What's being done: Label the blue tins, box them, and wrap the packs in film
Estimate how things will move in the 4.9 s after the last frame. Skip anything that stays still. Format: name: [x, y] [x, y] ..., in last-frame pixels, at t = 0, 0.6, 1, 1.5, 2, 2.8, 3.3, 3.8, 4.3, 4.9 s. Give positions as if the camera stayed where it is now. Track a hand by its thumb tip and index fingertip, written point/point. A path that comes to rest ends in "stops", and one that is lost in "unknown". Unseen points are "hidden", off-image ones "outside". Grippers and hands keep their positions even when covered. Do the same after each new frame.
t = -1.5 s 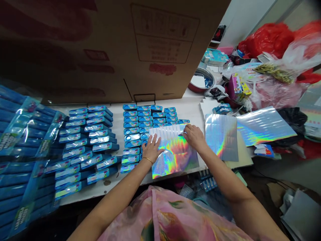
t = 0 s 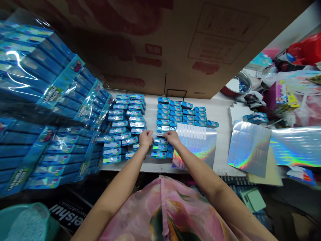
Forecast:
holographic sticker: hidden hidden hidden hidden [208, 134] [159, 128] stops
left hand: [152, 132]/[153, 133] [154, 134]/[155, 133] [176, 135]/[176, 128] [195, 143]/[192, 130] [194, 138]/[192, 130] [153, 128]/[150, 124] [153, 129]/[154, 126] [190, 138]/[191, 130] unknown
right hand: [163, 135]/[164, 137] [166, 136]/[164, 133] [199, 129]/[196, 124] [209, 133]/[206, 130] [215, 132]/[213, 134] [166, 127]/[165, 130] [166, 129]/[165, 126] [213, 129]/[209, 124] [212, 132]/[210, 130] [213, 127]/[214, 129]

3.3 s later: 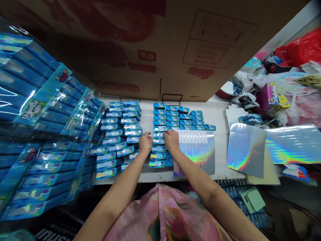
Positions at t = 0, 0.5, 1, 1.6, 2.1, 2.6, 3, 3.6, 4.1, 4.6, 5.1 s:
holographic sticker: hidden hidden hidden [207, 133] [169, 133] [157, 128] [157, 129] [160, 128] stops
left hand: [150, 136]/[151, 133] [189, 144]/[189, 135] unknown
right hand: [164, 135]/[162, 133] [211, 133]/[207, 128] [211, 136]/[208, 134] [213, 133]/[213, 136] [176, 131]/[177, 134] [162, 127]/[162, 129] [163, 131]/[159, 127] [213, 133]/[210, 131] [215, 137]/[212, 134] [213, 135]/[210, 131] [207, 130]/[203, 127]

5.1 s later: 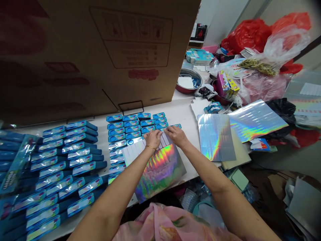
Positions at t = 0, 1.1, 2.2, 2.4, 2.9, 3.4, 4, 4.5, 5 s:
holographic sticker sheet: [156, 165] [150, 169] [150, 169] [145, 170] [155, 166] [151, 169] [152, 173] [144, 170] [149, 189]
holographic sticker: [162, 131] [129, 146] [115, 140] [117, 138] [117, 138] [117, 138] hidden hidden hidden
left hand: [162, 131]/[163, 134] [120, 147]/[120, 145] [105, 141]/[108, 137] [112, 146]/[113, 140] [126, 164]/[119, 153] [124, 176]/[113, 159] [115, 177]/[117, 161] [110, 180]/[116, 175] [117, 184]/[122, 180]
right hand: [168, 133]/[164, 131] [131, 143]/[134, 143] [121, 140]/[116, 137] [155, 134]/[153, 131] [169, 149]/[172, 140] [174, 155]/[176, 142] [179, 149]/[180, 141] [177, 156]/[179, 145] [144, 175]/[143, 175]

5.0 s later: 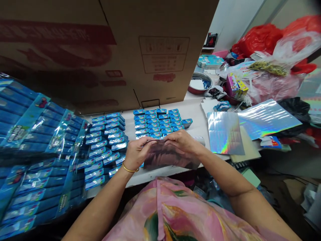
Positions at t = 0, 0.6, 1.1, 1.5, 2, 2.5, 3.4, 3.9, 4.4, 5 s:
holographic sticker sheet: [171, 153] [172, 146] [171, 138] [167, 138] [163, 144] [163, 144] [163, 144] [170, 144] [166, 142] [163, 141]
holographic sticker: hidden hidden hidden [150, 138] [140, 128] [139, 123] stops
left hand: [153, 141]/[155, 141] [147, 130]/[147, 135] [150, 131]/[149, 133] [147, 133]/[147, 135] [131, 125]/[131, 126] [132, 122]/[129, 120] [145, 131]/[144, 129] [152, 138]/[152, 139] [147, 133]/[148, 134] [134, 123]/[136, 123]
right hand: [168, 142]/[166, 143] [188, 123]/[190, 125] [151, 134]/[149, 131] [151, 135]/[148, 136] [140, 123]/[141, 125] [140, 120]/[140, 122] [151, 127]/[149, 126] [151, 131]/[154, 132] [152, 136]/[150, 133] [143, 120]/[144, 123]

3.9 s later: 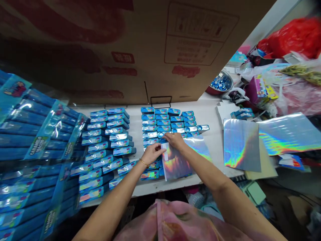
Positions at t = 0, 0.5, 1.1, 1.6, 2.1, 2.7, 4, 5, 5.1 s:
holographic sticker sheet: [186, 157] [181, 153] [176, 150] [176, 150] [176, 150] [178, 150] [173, 151] stops
holographic sticker: hidden hidden [152, 127] [145, 117] [146, 117] stops
holographic sticker: hidden hidden hidden hidden hidden hidden [149, 121] [144, 109] [143, 108]
left hand: [165, 148]/[163, 148] [160, 140]/[159, 141] [145, 127]/[145, 125] [139, 116]/[136, 113] [138, 119]/[140, 116] [160, 135]/[160, 135] [146, 123]/[144, 120] [139, 110]/[137, 108] unknown
right hand: [163, 137]/[165, 137] [164, 144]/[161, 140] [156, 125]/[157, 127] [149, 114]/[149, 116] [150, 118]/[147, 117] [165, 139]/[161, 135] [155, 118]/[155, 121] [149, 110]/[147, 108] [149, 112]/[146, 109]

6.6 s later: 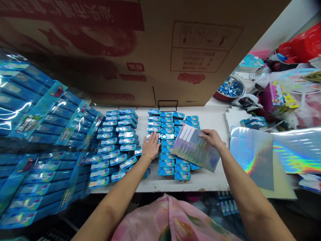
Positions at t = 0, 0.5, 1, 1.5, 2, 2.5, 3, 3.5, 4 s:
holographic sticker sheet: [197, 147] [198, 152] [190, 152] [194, 152] [201, 148] [200, 145] stops
row of blue tins: [152, 139] [148, 140] [141, 143] [142, 140] stops
holographic sticker: hidden hidden hidden hidden hidden [178, 161] [163, 173] [164, 172] [169, 172]
left hand: [159, 143]/[159, 135] [160, 122]/[159, 115] [151, 123]/[149, 117] [180, 136]/[185, 138] [186, 136]/[186, 136] [175, 163]/[173, 155] [157, 172]/[154, 166] [157, 174]/[159, 168] [184, 139]/[177, 128]
right hand: [200, 136]/[197, 133] [203, 139]/[200, 136] [194, 139]/[192, 137] [192, 138]/[188, 133] [199, 145]/[195, 144] [186, 165]/[185, 165] [169, 173]/[169, 175] [170, 180]/[165, 173] [197, 133]/[194, 128]

